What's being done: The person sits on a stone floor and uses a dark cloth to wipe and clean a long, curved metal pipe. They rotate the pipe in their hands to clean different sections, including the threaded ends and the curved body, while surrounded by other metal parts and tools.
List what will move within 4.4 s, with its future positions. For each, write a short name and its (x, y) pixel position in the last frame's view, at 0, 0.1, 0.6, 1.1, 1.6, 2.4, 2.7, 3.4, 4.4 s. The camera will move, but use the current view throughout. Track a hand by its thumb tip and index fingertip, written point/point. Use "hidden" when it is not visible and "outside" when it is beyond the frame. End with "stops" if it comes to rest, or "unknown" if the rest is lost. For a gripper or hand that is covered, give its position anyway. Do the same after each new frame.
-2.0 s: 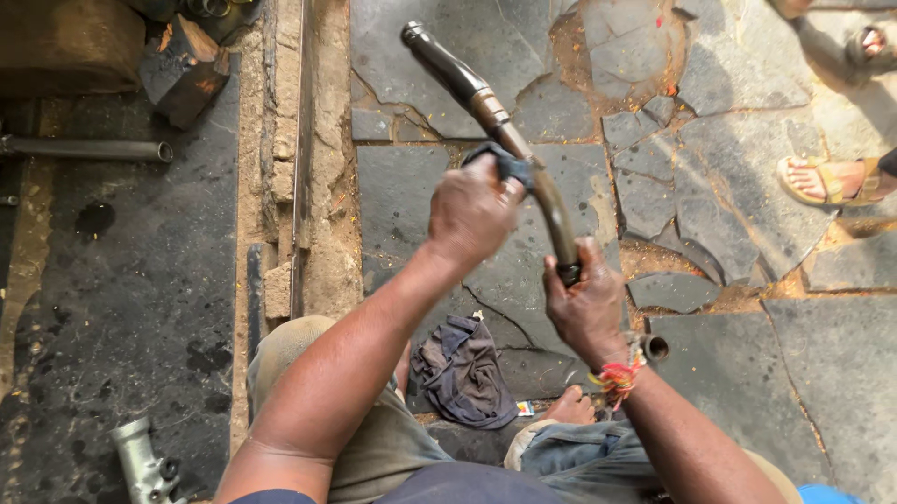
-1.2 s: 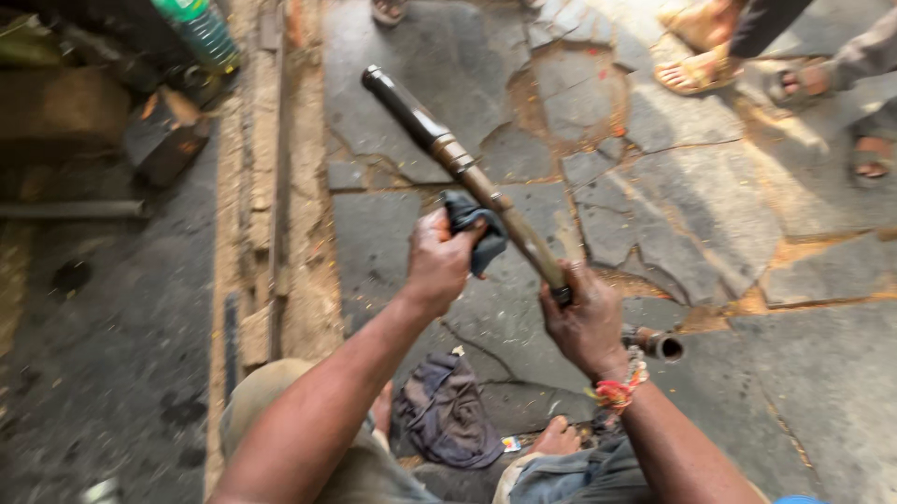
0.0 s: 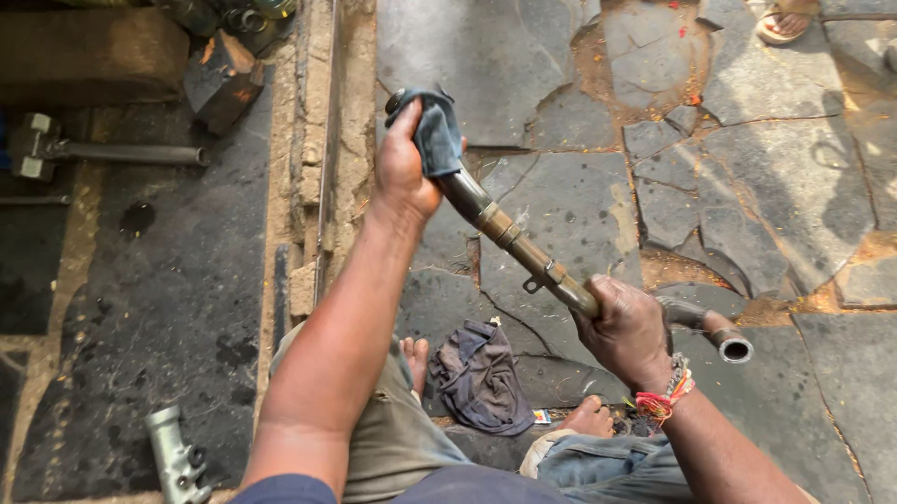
long curved metal pipe: (563, 286) (565, 277) (574, 293) (568, 288) (551, 310) (553, 314) (547, 281) (566, 288) (527, 246)
dark blue wiping cloth: (435, 130) (436, 130) (445, 144) (491, 177) (445, 148) (441, 161) (452, 168) (520, 231) (509, 206)
left hand: (409, 111)/(430, 108) (421, 91)/(438, 95) (424, 101)/(432, 102) (488, 162)/(502, 165) (435, 111)/(452, 120) (429, 124)/(438, 133) (449, 142)/(454, 145) (525, 212)/(525, 215) (519, 182)/(518, 186)
right hand: (572, 296)/(589, 288) (569, 295)/(586, 288) (588, 287)/(606, 295) (581, 303)/(591, 307) (569, 329)/(559, 319) (562, 321)/(572, 329) (544, 319)/(565, 332) (565, 277)/(581, 289) (519, 298)/(545, 278)

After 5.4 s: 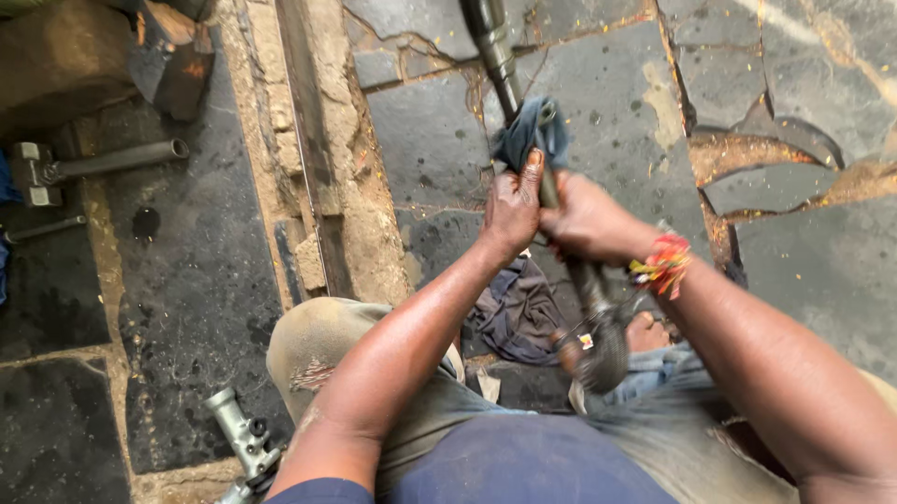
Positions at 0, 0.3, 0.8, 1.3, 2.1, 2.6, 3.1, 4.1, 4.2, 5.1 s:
long curved metal pipe: (540, 175) (536, 173) (508, 194) (518, 195) (517, 189) (484, 164) (486, 164) (483, 182) (486, 184) (507, 183)
dark blue wiping cloth: (534, 134) (496, 119) (412, 71) (362, 75) (493, 145) (461, 124) (452, 109) (465, 114) (480, 109) (501, 119)
left hand: (541, 152)/(534, 189) (476, 117)/(481, 121) (378, 51)/(350, 41) (308, 40)/(325, 35) (500, 134)/(505, 125) (411, 105)/(466, 108) (475, 110)/(454, 92) (481, 107)/(484, 103) (481, 103)/(486, 101) (501, 127)/(517, 133)
right hand: (528, 221)/(529, 207) (532, 224)/(549, 215) (535, 255)/(551, 239) (547, 248)/(560, 231) (529, 251)/(547, 238) (522, 249)/(517, 236) (526, 239)/(515, 230) (515, 256)/(513, 250) (514, 257)/(511, 248) (524, 252)/(528, 245)

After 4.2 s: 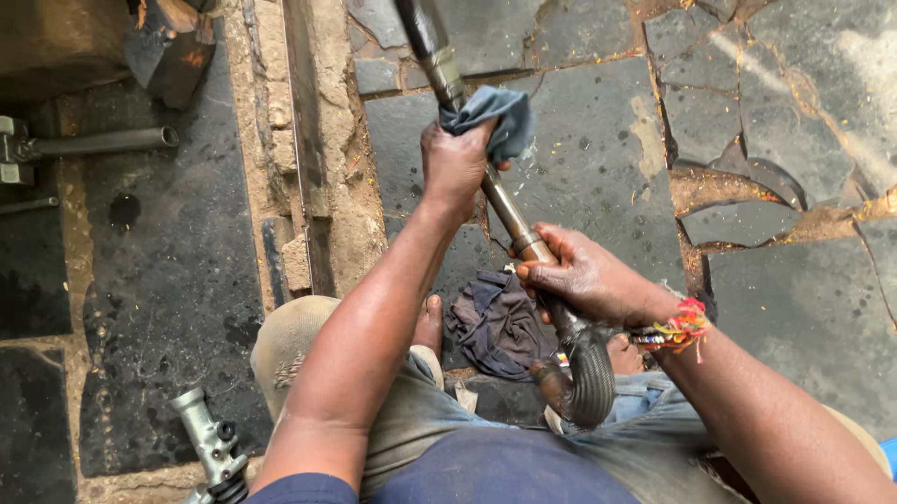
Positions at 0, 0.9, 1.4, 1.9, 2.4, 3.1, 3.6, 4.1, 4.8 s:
long curved metal pipe: (496, 193) (516, 193) (542, 156) (501, 162) (490, 152) (488, 144) (473, 149) (482, 153) (491, 133)
dark blue wiping cloth: (496, 119) (514, 131) (554, 191) (521, 219) (482, 209) (488, 197) (511, 171) (499, 193) (503, 182)
left hand: (497, 113)/(503, 112) (514, 139)/(528, 146) (563, 223)/(564, 217) (465, 42)/(504, 65) (441, 20)/(477, 59) (402, 23)/(458, 51) (450, 39)/(460, 37) (426, 28)/(474, 66) (401, 35)/(449, 66)
right hand: (518, 267)/(514, 258) (528, 263)/(531, 256) (554, 242)/(547, 221) (539, 215)/(533, 248) (510, 230)/(497, 198) (472, 172)/(465, 192) (505, 199)/(523, 191) (487, 222)/(486, 230) (487, 208)/(487, 216)

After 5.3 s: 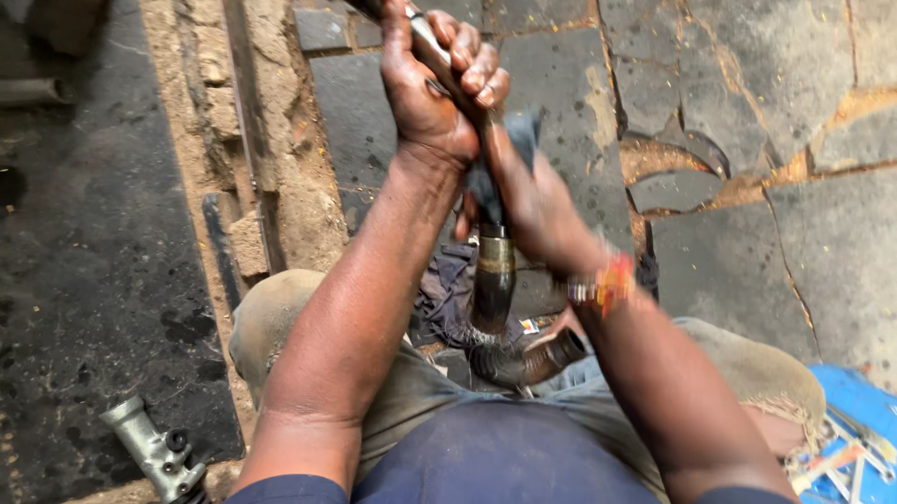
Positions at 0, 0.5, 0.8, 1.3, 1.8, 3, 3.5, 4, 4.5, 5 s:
long curved metal pipe: (486, 129) (475, 125) (462, 133) (468, 136) (472, 120) (495, 157) (495, 126) (505, 140) (502, 156) (502, 159)
dark blue wiping cloth: (507, 161) (507, 198) (487, 255) (493, 245) (483, 169) (483, 102) (510, 153) (506, 85) (496, 113) (494, 114)
left hand: outside/(437, 39) outside/(412, 17) outside/(393, 22) outside/(397, 29) outside/(390, 27) (420, 26)/(475, 61) (437, 30)/(490, 69) (451, 25)/(510, 64) (460, 54)/(511, 85) (457, 54)/(507, 88)
right hand: (494, 153)/(470, 192) (463, 195)/(478, 222) (449, 253)/(456, 256) (472, 273)/(458, 273) (457, 194)/(486, 172) (479, 110)/(477, 86) (498, 145)/(513, 137) (499, 76)/(506, 62) (508, 116)/(522, 100) (491, 127)/(501, 107)

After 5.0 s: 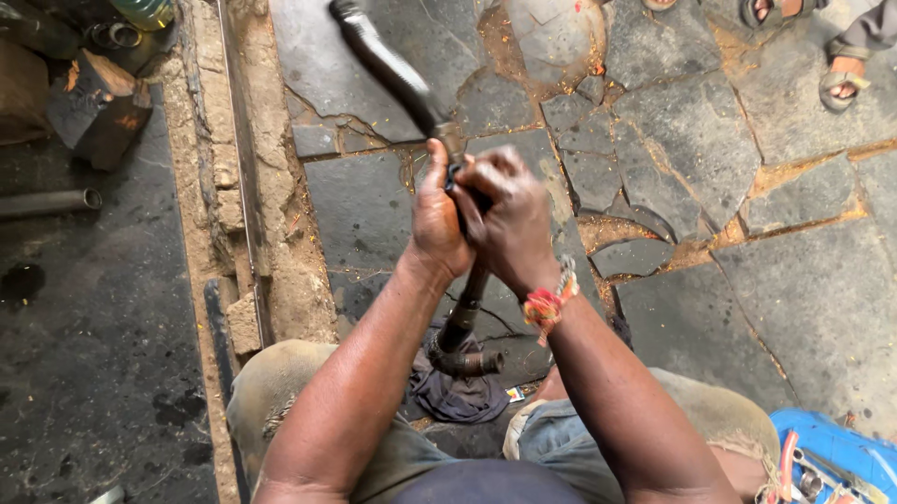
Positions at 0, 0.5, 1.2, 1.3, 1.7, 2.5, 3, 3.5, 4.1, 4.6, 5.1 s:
long curved metal pipe: (469, 217) (458, 199) (458, 191) (462, 194) (482, 197) (473, 215) (464, 211) (474, 196) (482, 207) (480, 194) (463, 203)
dark blue wiping cloth: (457, 182) (461, 192) (465, 212) (456, 196) (483, 170) (469, 176) (486, 261) (494, 232) (488, 282) (482, 267) (481, 248)
left hand: (424, 140)/(467, 161) (415, 139)/(455, 161) (413, 139)/(451, 155) (415, 136)/(454, 154) (440, 136)/(482, 151) (425, 142)/(464, 148) (429, 137)/(453, 132) (430, 132)/(467, 146) (422, 132)/(466, 152) (413, 117)/(461, 137) (411, 125)/(455, 145)
right hand: (456, 192)/(462, 176) (463, 210)/(474, 197) (459, 227)/(461, 219) (460, 208)/(463, 196) (472, 182)/(483, 174) (482, 169)/(487, 171) (475, 233)/(487, 235) (485, 225)/(500, 223) (480, 286)/(479, 274) (484, 257)/(487, 248) (479, 270)/(474, 256)

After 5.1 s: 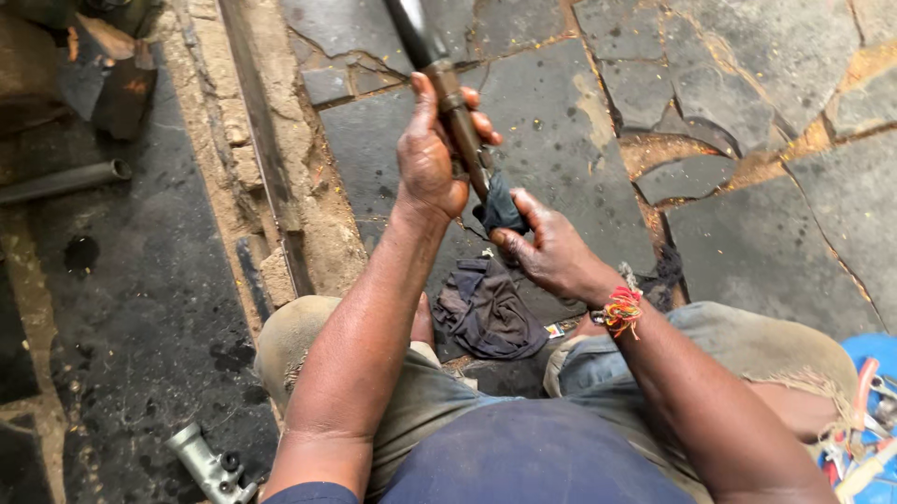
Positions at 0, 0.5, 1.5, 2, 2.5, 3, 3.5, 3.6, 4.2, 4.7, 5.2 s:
long curved metal pipe: (474, 162) (454, 137) (478, 171) (460, 172) (469, 179) (479, 162) (472, 172) (470, 160) (449, 158) (475, 166) (469, 168)
dark blue wiping cloth: (500, 209) (478, 177) (451, 175) (456, 193) (483, 219) (498, 188) (484, 231) (498, 223) (486, 245) (502, 264) (494, 281)
left hand: (408, 82)/(462, 98) (436, 71)/(464, 86) (359, 69)/(407, 85) (425, 66)/(421, 78) (414, 68)/(407, 81) (434, 83)/(440, 107) (394, 82)/(414, 115) (403, 75)/(418, 107) (364, 69)/(386, 108) (391, 55)/(409, 89) (392, 65)/(409, 92)
right hand: (500, 232)/(494, 218) (462, 185)/(460, 182) (463, 184)/(453, 119) (441, 193)/(454, 187) (474, 206)/(480, 184) (479, 216)/(500, 207) (475, 236)/(490, 208) (474, 255)/(483, 246) (488, 270)/(489, 207) (487, 256)/(481, 243) (475, 288)/(479, 282)

